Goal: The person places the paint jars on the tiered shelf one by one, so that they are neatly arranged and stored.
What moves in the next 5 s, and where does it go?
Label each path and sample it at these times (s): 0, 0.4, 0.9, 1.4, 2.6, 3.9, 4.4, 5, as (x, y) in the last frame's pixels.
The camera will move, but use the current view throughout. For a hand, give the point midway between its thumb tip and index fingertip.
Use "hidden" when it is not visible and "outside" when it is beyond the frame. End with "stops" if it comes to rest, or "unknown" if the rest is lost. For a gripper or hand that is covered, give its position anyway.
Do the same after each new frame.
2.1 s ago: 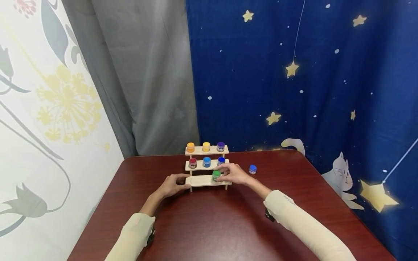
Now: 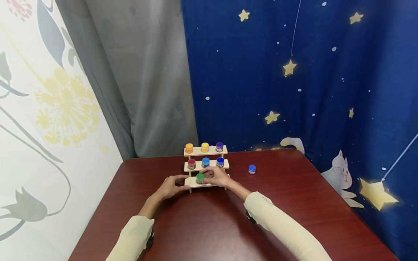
right hand: (197, 178) (197, 178) (204, 179) (213, 179) (236, 172) (249, 167) stops

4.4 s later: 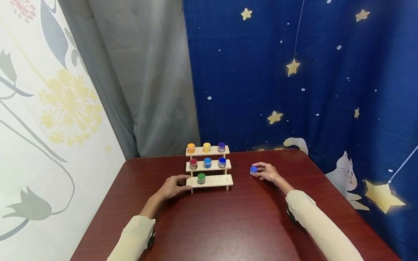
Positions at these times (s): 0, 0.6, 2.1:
blue-lidded paint jar: (253, 170) (253, 171) (228, 175)
right hand: (250, 170) (249, 170) (223, 175)

